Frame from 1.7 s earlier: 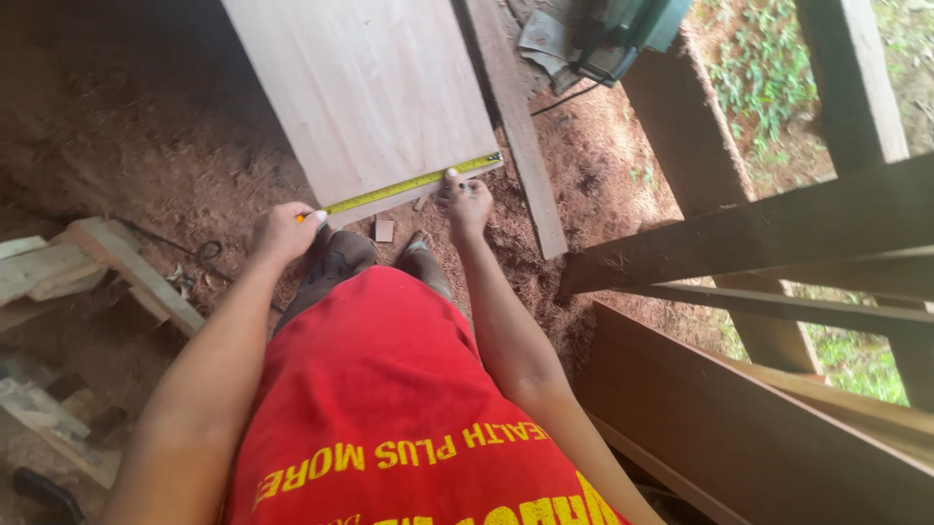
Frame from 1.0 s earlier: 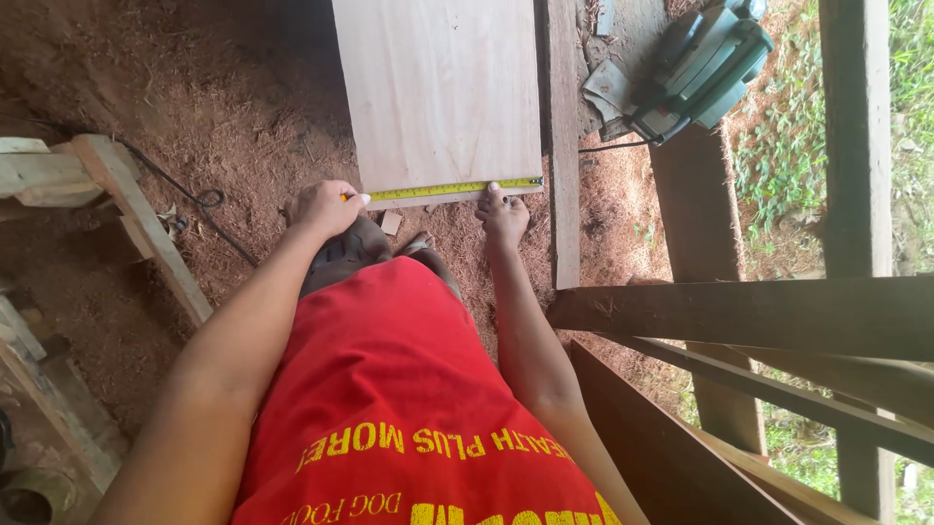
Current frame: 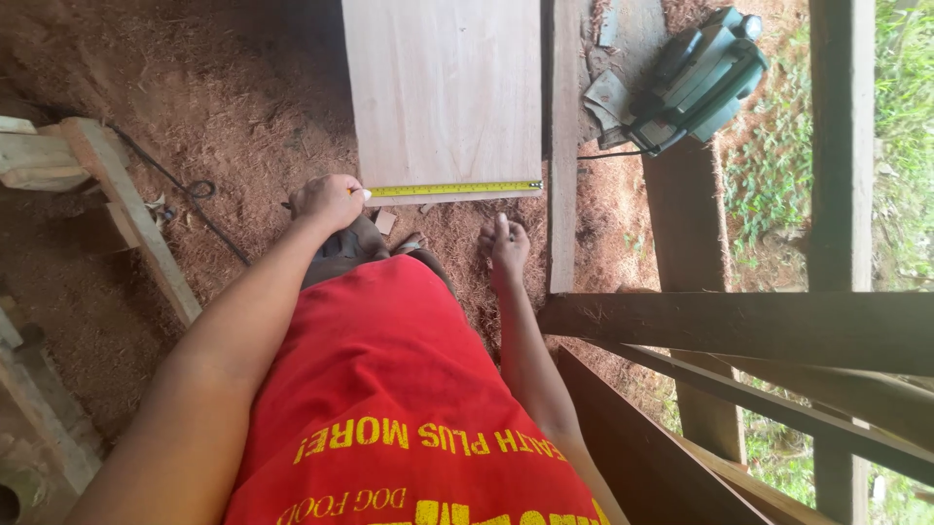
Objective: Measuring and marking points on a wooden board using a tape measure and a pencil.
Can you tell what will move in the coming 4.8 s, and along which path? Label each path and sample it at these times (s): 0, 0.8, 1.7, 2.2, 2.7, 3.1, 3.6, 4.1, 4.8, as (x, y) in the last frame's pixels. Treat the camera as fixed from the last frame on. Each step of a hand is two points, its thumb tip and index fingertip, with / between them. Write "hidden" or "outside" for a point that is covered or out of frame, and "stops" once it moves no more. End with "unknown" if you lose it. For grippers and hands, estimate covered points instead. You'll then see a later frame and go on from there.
yellow tape measure: (441, 188) (444, 184) (441, 187) (441, 190) (443, 192) (441, 192) (443, 191) (440, 191) (365, 198)
dark pencil: (509, 233) (479, 210) (536, 215) (505, 213) (505, 214) (502, 215) (498, 216) (488, 229) (496, 222)
left hand: (364, 194)/(359, 194) (363, 189)/(354, 186) (366, 188)/(363, 188) (363, 192)/(362, 194) (367, 197)/(363, 199) (363, 195)/(362, 195) (364, 195)/(362, 197) (365, 196)/(361, 197) (287, 208)/(280, 205)
right hand: (499, 214)/(494, 224) (463, 212)/(473, 191) (522, 200)/(509, 189) (486, 205)/(483, 200) (489, 206)/(486, 201) (484, 204)/(482, 200) (482, 204)/(480, 201) stops

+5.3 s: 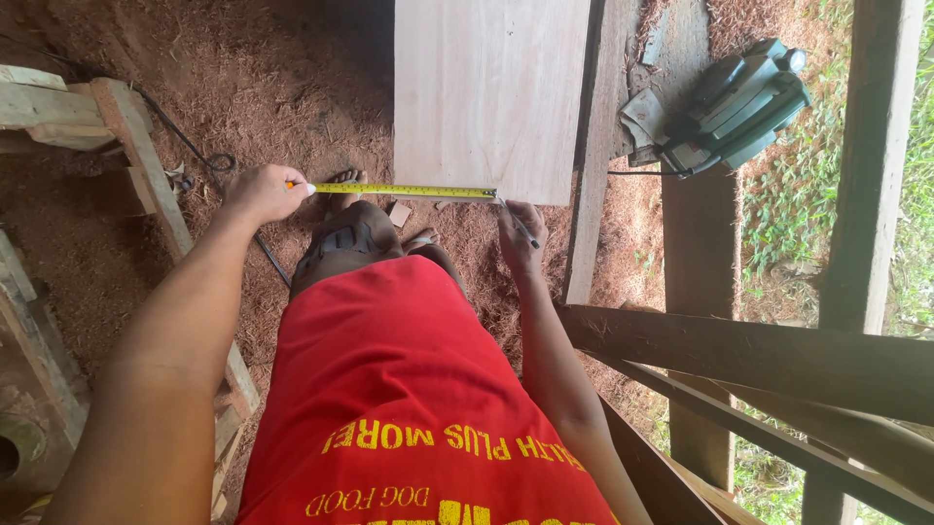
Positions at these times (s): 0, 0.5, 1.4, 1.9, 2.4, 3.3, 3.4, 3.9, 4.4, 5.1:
yellow tape measure: (391, 190) (394, 191) (395, 190) (414, 192) (434, 193) stops
dark pencil: (521, 226) (521, 228) (521, 227) (520, 227) (521, 227) (518, 225) (520, 227) (525, 237) (450, 218) (448, 218)
left hand: (313, 192)/(306, 188) (312, 192)/(308, 190) (311, 185)/(309, 186) (355, 190)/(349, 187) (392, 194)/(388, 192) stops
right hand: (505, 209)/(506, 207) (504, 210)/(505, 208) (506, 210)/(505, 207) (504, 210)/(505, 208) (505, 209)/(506, 206) (504, 209)/(502, 210) (504, 209)/(505, 208) (513, 208)/(514, 207) (427, 207)/(431, 202) (427, 204)/(432, 202)

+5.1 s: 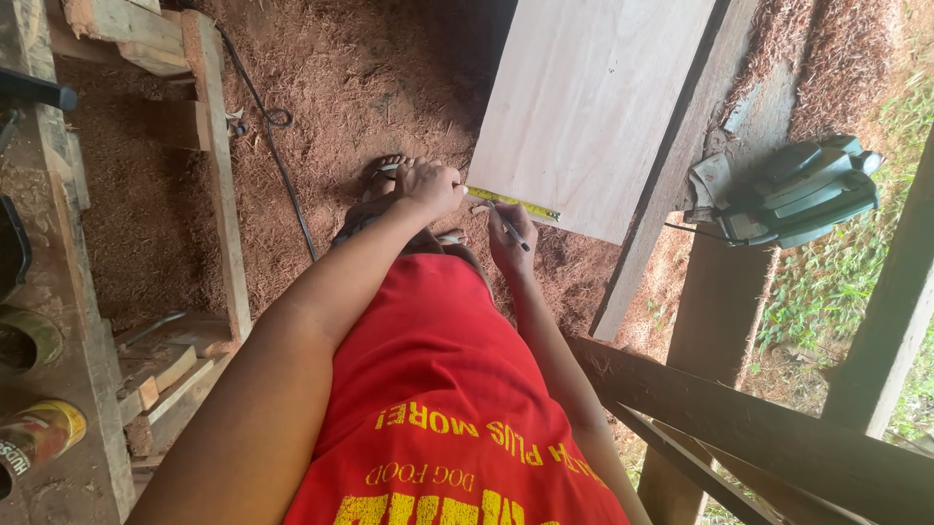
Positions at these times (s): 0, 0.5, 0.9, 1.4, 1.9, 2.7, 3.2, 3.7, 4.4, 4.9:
yellow tape measure: (502, 200) (502, 200) (502, 201) (503, 200) (502, 195) (527, 211) (530, 207) stops
dark pencil: (509, 227) (510, 229) (508, 230) hidden hidden (586, 247) stops
left hand: (459, 188)/(455, 188) (458, 188)/(454, 188) (458, 188)/(456, 186) (458, 185)/(457, 183) (461, 189)/(454, 187) (459, 193)/(454, 187) (463, 187)/(457, 182) (462, 183)/(456, 177) (448, 177)/(444, 172) (455, 177)/(448, 173)
right hand: (493, 210)/(497, 209) (492, 209)/(496, 211) (490, 209)/(496, 210) (506, 252)/(504, 260) (533, 266)/(528, 262) (591, 224)/(581, 235) stops

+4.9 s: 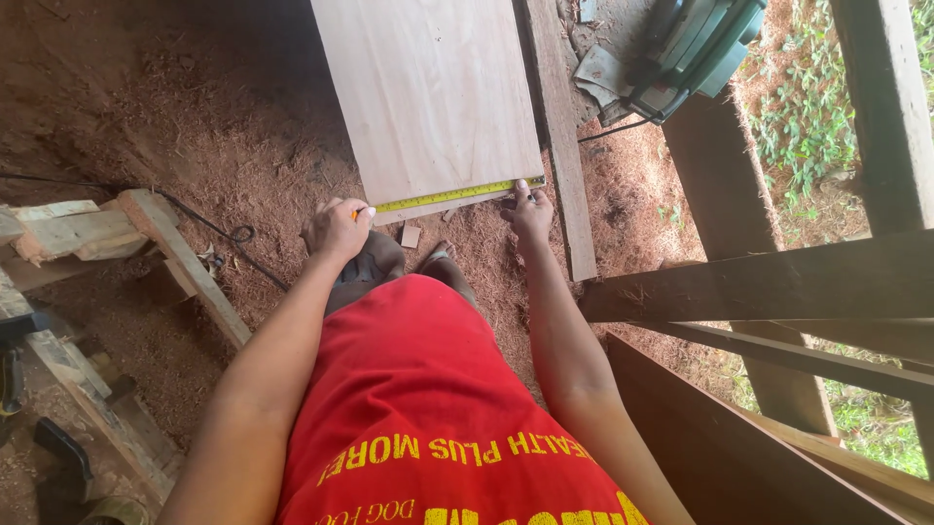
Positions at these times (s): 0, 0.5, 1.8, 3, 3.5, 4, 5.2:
dark pencil: (530, 200) (526, 195) (521, 202) (533, 222) (507, 205) stops
right hand: (521, 180)/(513, 189) (519, 179)/(511, 191) (518, 178)/(512, 194) (510, 202)/(503, 197) (478, 198)/(484, 200) stops

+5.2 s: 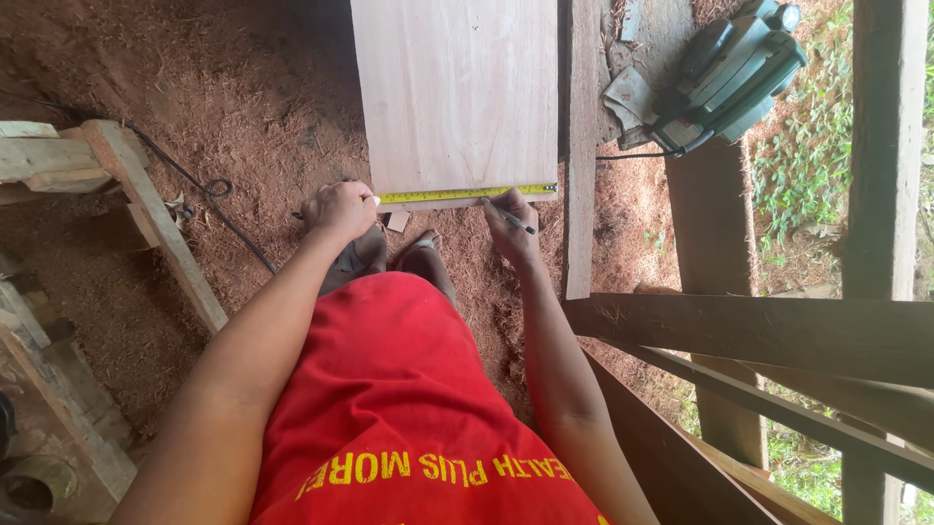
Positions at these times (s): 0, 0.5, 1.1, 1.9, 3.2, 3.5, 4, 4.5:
yellow tape measure: (455, 194) (456, 190) (455, 190) (375, 207) (373, 198) (375, 199) (407, 197) (418, 198)
dark pencil: (511, 217) hidden hidden hidden (463, 209) stops
left hand: (370, 200)/(369, 201) (370, 197)/(371, 197) (370, 198)/(370, 197) (292, 218)/(286, 215) (290, 206)/(285, 202) (295, 207)/(288, 202) (359, 207)/(349, 202) (376, 203)/(368, 202)
right hand: (486, 200)/(491, 205) (509, 288)/(502, 291) (506, 309)/(508, 305) (466, 213)/(459, 219) (442, 191)/(443, 204) stops

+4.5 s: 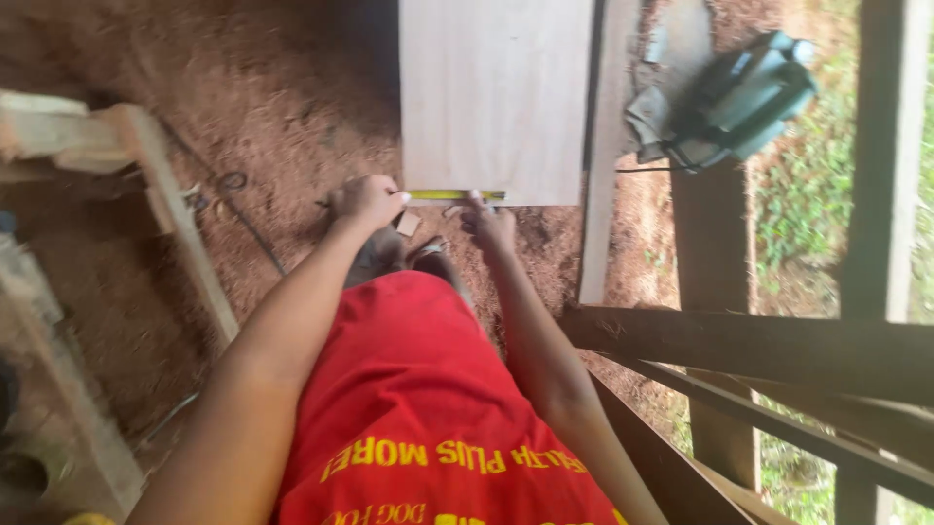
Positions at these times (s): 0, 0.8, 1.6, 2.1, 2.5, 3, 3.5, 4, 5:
yellow tape measure: (447, 194) (445, 193) (448, 193) (447, 195) (445, 194) (447, 193) (439, 169) (220, 39) outside
dark pencil: (489, 209) (485, 237) (462, 223) (461, 224) (460, 223) (459, 221) hidden hidden outside
left hand: (406, 196)/(397, 195) (406, 197)/(397, 196) (405, 197)/(399, 193) (406, 196)/(398, 194) (404, 195)/(396, 194) (404, 197)/(395, 193) (400, 190)/(392, 192) (193, 84)/(194, 101) outside
right hand: (474, 192)/(474, 205) (460, 220)/(463, 218) (440, 209)/(442, 203) (437, 208)/(441, 208) (435, 206)/(439, 205) (435, 206)/(439, 205) (486, 273)/(490, 288) (452, 273)/(461, 271) outside

